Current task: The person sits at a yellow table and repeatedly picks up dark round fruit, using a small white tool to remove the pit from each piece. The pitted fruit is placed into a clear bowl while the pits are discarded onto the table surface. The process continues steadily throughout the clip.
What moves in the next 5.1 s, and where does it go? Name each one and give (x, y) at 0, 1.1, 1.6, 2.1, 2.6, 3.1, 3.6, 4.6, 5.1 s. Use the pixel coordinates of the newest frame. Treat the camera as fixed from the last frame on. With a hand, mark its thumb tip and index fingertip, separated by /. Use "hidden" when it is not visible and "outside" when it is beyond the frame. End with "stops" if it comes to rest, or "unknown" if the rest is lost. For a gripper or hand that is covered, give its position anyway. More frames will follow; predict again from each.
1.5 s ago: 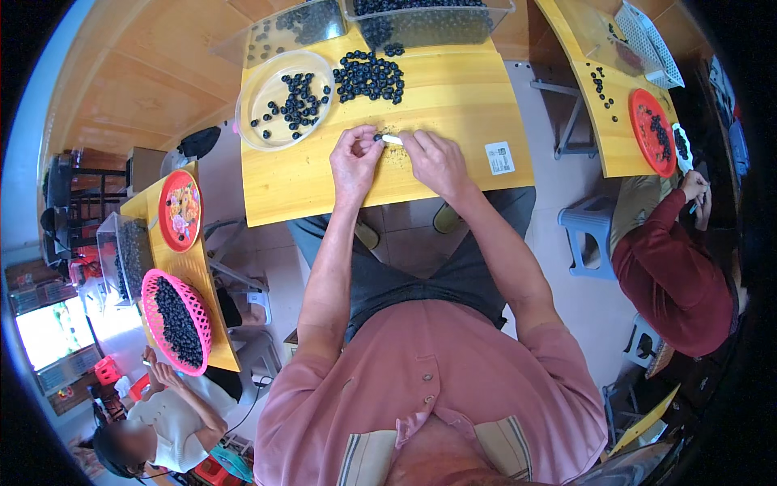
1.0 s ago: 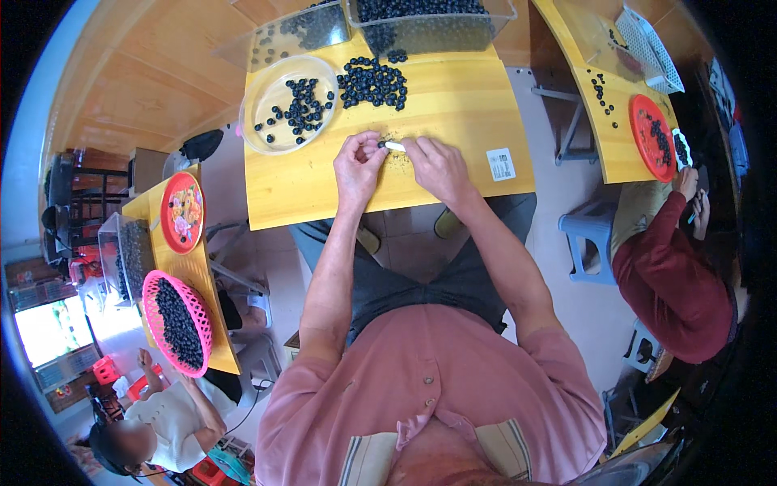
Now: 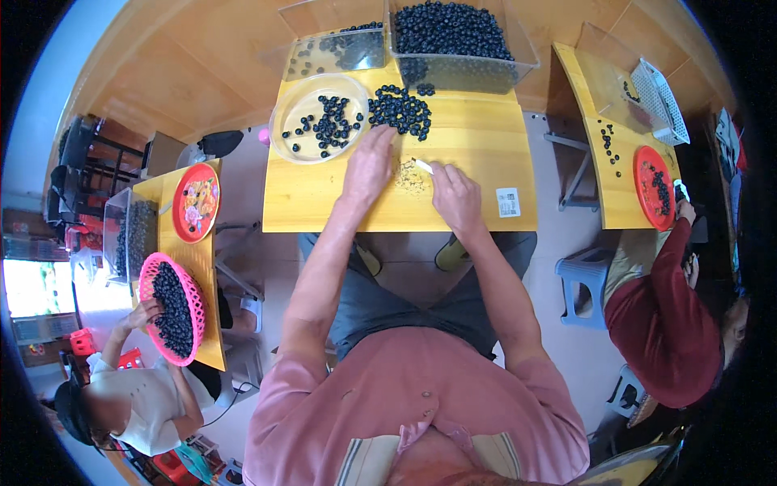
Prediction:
dark round fruit: hidden (389, 132) (388, 156) (389, 168) (389, 168) (398, 171) (399, 171) (329, 125) hidden
left hand: (385, 147)/(388, 127) (394, 138)/(388, 128) (387, 164)/(384, 152) (389, 170)/(390, 161) (393, 173)/(392, 161) (400, 177)/(396, 159) (400, 175)/(392, 158) (329, 131)/(325, 122) (372, 132)/(377, 129)

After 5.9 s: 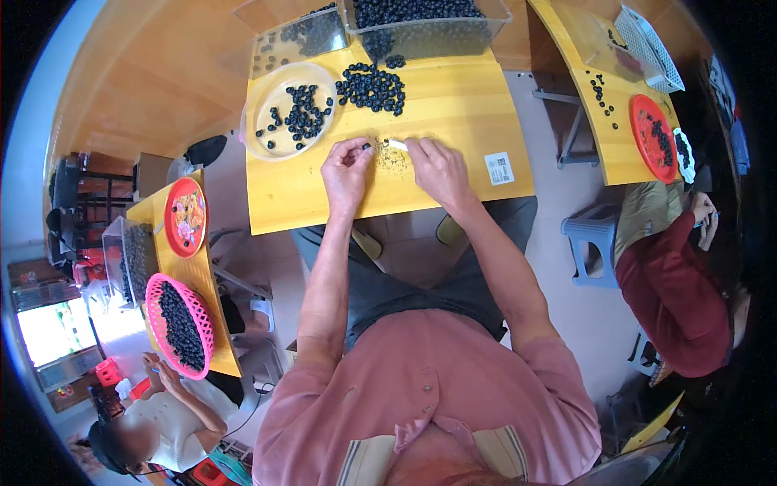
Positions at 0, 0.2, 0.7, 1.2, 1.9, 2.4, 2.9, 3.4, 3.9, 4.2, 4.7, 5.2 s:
dark round fruit: (365, 146) (374, 147) (379, 149) (378, 149) (372, 148) (328, 108) hidden hidden hidden hidden hidden hidden
dark round fruit: hidden hidden hidden hidden hidden hidden (374, 108) (361, 124) (380, 148) stops
left hand: (369, 150)/(364, 140) (378, 153)/(372, 142) (383, 154)/(374, 139) (382, 155)/(371, 139) (374, 153)/(370, 144) (329, 116)/(329, 107) (378, 114)/(371, 104) (364, 129)/(359, 121) (384, 154)/(377, 141) (383, 154)/(374, 140) (384, 153)/(372, 138) (377, 154)/(373, 147)

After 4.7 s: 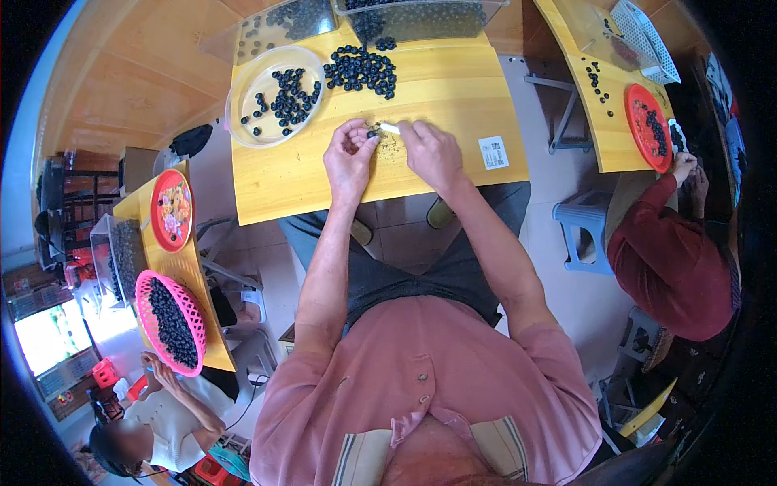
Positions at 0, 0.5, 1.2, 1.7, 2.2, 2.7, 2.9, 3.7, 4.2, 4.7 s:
small white tool: (390, 128) (389, 128) (404, 116) (400, 119) (395, 124) (387, 135) (386, 135) (385, 135) (391, 128) (389, 128)
dark round fruit: hidden hidden hidden (366, 97) (366, 132) (370, 131) (372, 132) (370, 133) (370, 132) hidden
left hand: (374, 138)/(362, 122) (367, 138)/(363, 131) (372, 102)/(373, 87) (368, 103)/(363, 94) (372, 136)/(369, 125) (373, 137)/(366, 122) (375, 137)/(368, 122) (375, 139)/(364, 122) (375, 138)/(365, 125) (302, 115)/(297, 110)
right hand: (408, 140)/(401, 129) (411, 139)/(403, 129) (416, 128)/(415, 118) (414, 129)/(411, 120) (413, 136)/(408, 124) (407, 144)/(400, 132) (406, 145)/(399, 133) (405, 145)/(398, 133) (412, 139)/(404, 128) (413, 137)/(404, 127)

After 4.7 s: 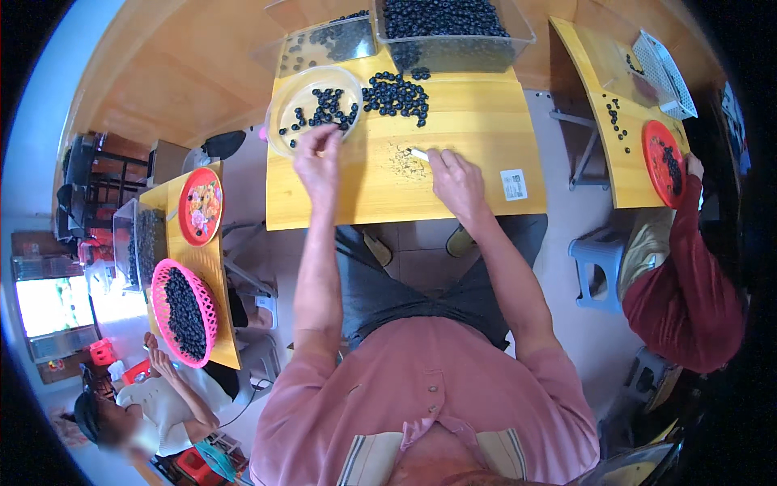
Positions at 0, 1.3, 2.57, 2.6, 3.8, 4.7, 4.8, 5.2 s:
dark round fruit: hidden hidden hidden hidden (393, 121) (397, 155) stops
left hand: (339, 134)/(335, 129) (395, 157)/(392, 148) (403, 163)/(394, 148) (403, 163)/(395, 149) (390, 126)/(390, 116) (400, 159)/(394, 150) stops

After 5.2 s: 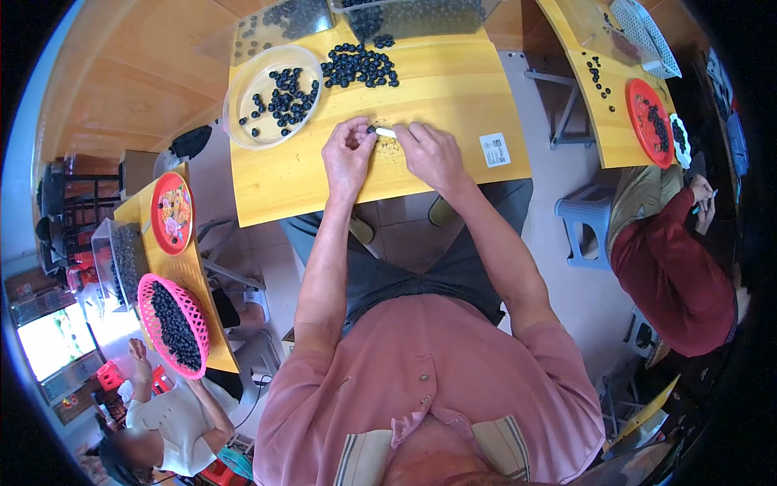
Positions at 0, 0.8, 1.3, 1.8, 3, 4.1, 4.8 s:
dark round fruit: (370, 129) (364, 128) (313, 85) hidden hidden hidden hidden
dark round fruit: hidden hidden hidden (364, 86) (372, 131) hidden hidden
left hand: (373, 135)/(365, 120) (366, 134)/(362, 125) (316, 95)/(315, 81) (369, 91)/(363, 83) (377, 137)/(365, 117) (291, 110)/(286, 102) (349, 99)/(345, 89)

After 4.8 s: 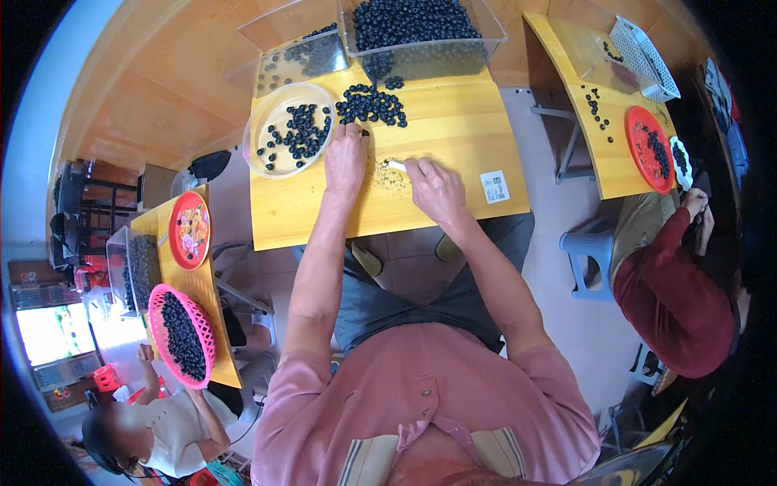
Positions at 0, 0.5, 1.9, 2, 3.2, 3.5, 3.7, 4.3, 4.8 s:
dark round fruit: (364, 132) (363, 135) (380, 168) stops
left hand: (362, 136)/(358, 127) (368, 139)/(361, 134) (383, 174)/(374, 160) (383, 174)/(374, 160) (382, 174)/(378, 164) (382, 174)/(377, 168) (383, 174)/(374, 168) (380, 174)/(378, 164) (384, 175)/(377, 161)

